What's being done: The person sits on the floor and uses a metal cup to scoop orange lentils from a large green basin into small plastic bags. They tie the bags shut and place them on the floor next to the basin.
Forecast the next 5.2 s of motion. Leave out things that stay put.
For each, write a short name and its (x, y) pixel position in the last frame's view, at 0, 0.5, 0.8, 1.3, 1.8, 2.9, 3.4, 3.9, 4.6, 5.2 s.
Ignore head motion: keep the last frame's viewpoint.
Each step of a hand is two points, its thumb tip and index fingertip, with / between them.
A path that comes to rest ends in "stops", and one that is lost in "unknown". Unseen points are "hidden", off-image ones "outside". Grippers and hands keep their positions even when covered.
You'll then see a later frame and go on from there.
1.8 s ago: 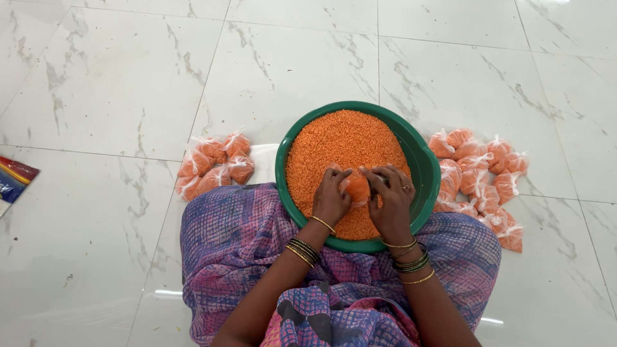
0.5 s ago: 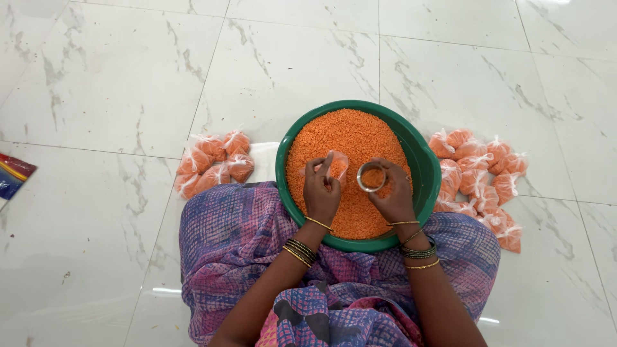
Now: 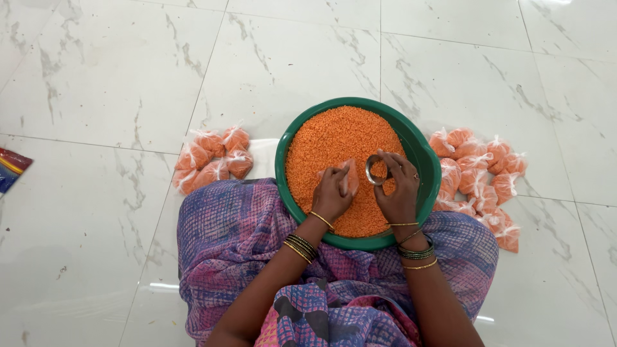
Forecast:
small steel cup: (378, 169) (366, 168) (363, 169) (384, 192) (455, 231) stops
small clear plastic bag of lentils: (348, 179) (350, 176) (350, 176) (347, 176) (350, 181) (355, 185) (353, 189) (359, 195) (347, 208) (347, 185)
left hand: (349, 192)/(347, 164) (345, 190)/(342, 157) (346, 189)/(343, 156) (344, 184)/(339, 158) (342, 186)/(342, 169) (340, 182)/(342, 165) (335, 200)/(355, 169) (345, 200)/(349, 197) (337, 196)/(318, 194) (334, 168)/(319, 154)
right hand: (375, 182)/(380, 151) (367, 181)/(356, 157) (366, 177)/(350, 159) (367, 186)/(388, 155) (367, 183)/(363, 180) (375, 191)/(367, 167) (370, 192)/(360, 176) (366, 193)/(362, 187) (358, 201)/(363, 197) (361, 195)/(367, 192)

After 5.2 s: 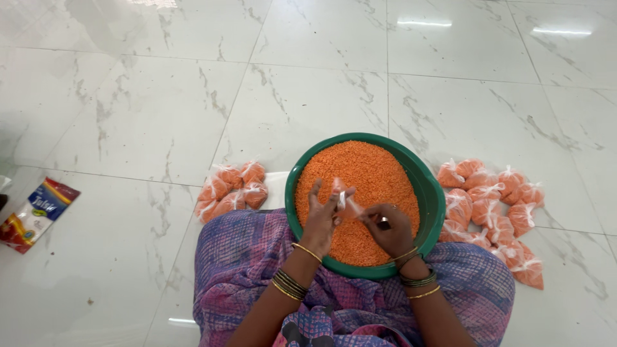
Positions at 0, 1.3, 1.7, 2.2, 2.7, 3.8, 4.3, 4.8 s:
small clear plastic bag of lentils: (347, 208) (362, 234) (363, 232) (360, 235) (358, 236) (358, 230) (360, 229) (362, 228)
left hand: (334, 193)/(322, 181) (361, 222)/(343, 211) (362, 225)/(345, 210) (356, 219)/(338, 211) (355, 217)/(342, 210) (353, 216)/(351, 214) (361, 223)/(355, 229) (355, 216)/(361, 220)

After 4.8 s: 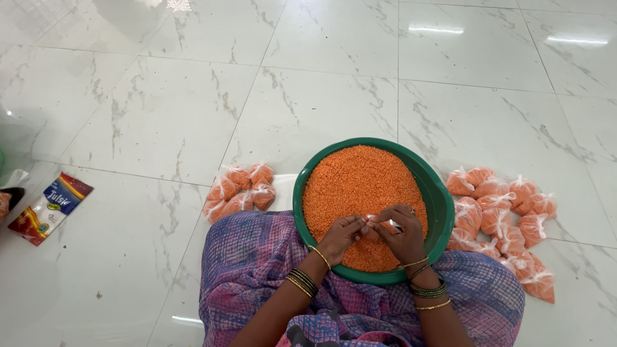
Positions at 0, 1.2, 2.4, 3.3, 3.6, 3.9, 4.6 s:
small clear plastic bag of lentils: (370, 231) (377, 218) (236, 181) (242, 186) stops
small clear plastic bag: hidden hidden hidden hidden (291, 188) (289, 181) (354, 195)
left hand: (363, 220)/(369, 224) (363, 217)/(360, 213) (236, 175)/(235, 172) (294, 202)/(282, 198) (284, 194)/(285, 195) (284, 191)/(285, 193) (335, 202)/(342, 204)
right hand: (370, 224)/(376, 220) (388, 206)/(394, 203) (373, 199)/(377, 201) (390, 216)/(396, 218) (385, 232)/(390, 233) (388, 235)/(389, 235) (427, 219)/(409, 214)

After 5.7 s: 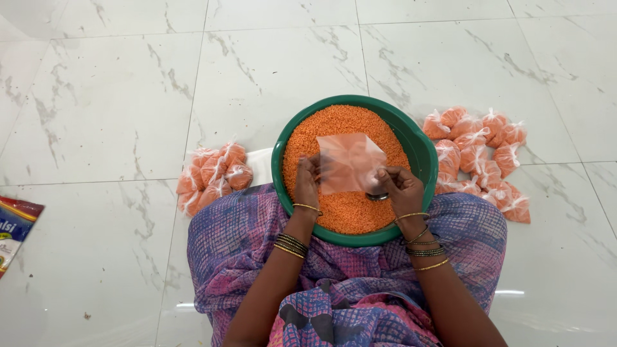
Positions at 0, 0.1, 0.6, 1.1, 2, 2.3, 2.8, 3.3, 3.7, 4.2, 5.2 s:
small steel cup: (377, 191) (377, 191) (377, 191) (377, 191) (377, 191) (377, 191) (381, 186) (370, 191) (379, 171) (368, 182) (365, 177)
small clear plastic bag: (349, 164) (349, 163) (348, 168) (347, 175) (346, 169) (351, 167) (325, 155) (319, 153) stops
left hand: (302, 158)/(323, 154) (311, 159)/(320, 155) (314, 155)/(313, 156) (354, 179)/(347, 181) (354, 181)/(347, 179) (342, 171)/(343, 172) (318, 164)/(318, 161) (316, 163)/(316, 147) stops
right hand: (383, 173)/(381, 170) (382, 173)/(380, 171) (382, 173)/(384, 175) (359, 192)/(366, 192) (356, 184)/(369, 168) (372, 176)/(374, 171) (392, 193)/(365, 169) (373, 200)/(357, 178) (375, 185)/(369, 160) (364, 200)/(367, 172) (379, 154)/(380, 148)

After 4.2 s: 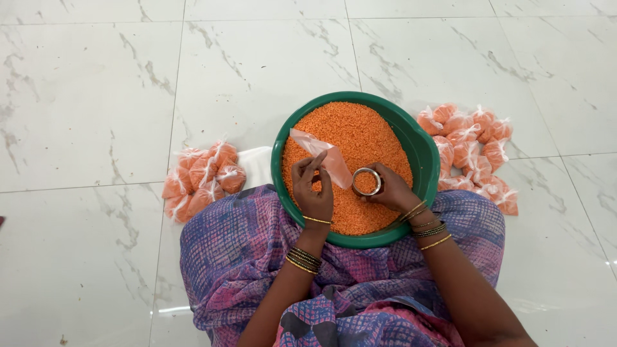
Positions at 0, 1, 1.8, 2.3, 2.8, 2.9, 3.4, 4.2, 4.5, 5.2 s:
small steel cup: (366, 182) (366, 178) (366, 178) (366, 178) (366, 178) (368, 179) (382, 180) (374, 183) (373, 183) (382, 175)
small clear plastic bag: (327, 157) (326, 154) (326, 153) (326, 153) (329, 156) (328, 156) (338, 166) (340, 167) stops
left hand: (323, 167)/(325, 151) (323, 165)/(326, 149) (323, 163)/(326, 148) (325, 163)/(327, 148) (330, 165)/(332, 150) (339, 169)/(333, 152) (346, 178)/(347, 164) (354, 183)/(359, 163) stops
right hand: (363, 201)/(366, 171) (378, 153)/(378, 148) (371, 175)/(377, 154) (345, 200)/(356, 163) (354, 191)/(377, 157) (356, 198)/(383, 159) (371, 194)/(390, 167) (371, 201)/(375, 169) (369, 201)/(372, 169) (374, 193)/(378, 161)

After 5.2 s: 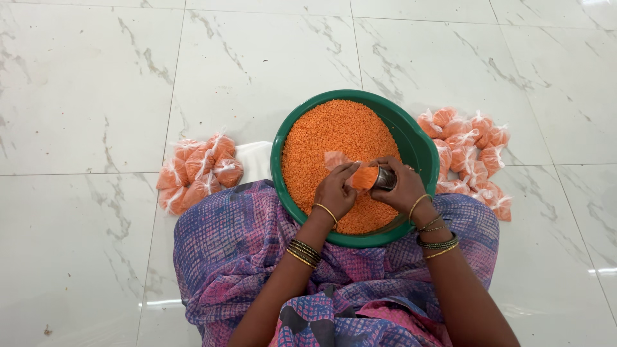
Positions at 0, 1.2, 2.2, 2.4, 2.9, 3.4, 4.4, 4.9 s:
small steel cup: (379, 178) (376, 198) (393, 171) (392, 170) (373, 155) (389, 175) (396, 190) (396, 190)
small clear plastic bag: (342, 167) (341, 165) (348, 164) (350, 165) (351, 165) (350, 167) (354, 175) (357, 175)
left hand: (350, 188)/(360, 162) (331, 172)/(324, 142) (337, 177)/(340, 142) (341, 179)/(345, 144) (346, 183)/(349, 145) (343, 180)/(345, 144) (350, 184)/(349, 158) (351, 182)/(356, 162)
right hand: (370, 195)/(376, 164) (379, 211)/(367, 184) (393, 191)/(393, 154) (388, 187)/(392, 153) (371, 170)/(359, 142) (378, 191)/(399, 155) (366, 210)/(371, 179) (361, 201)/(366, 190)

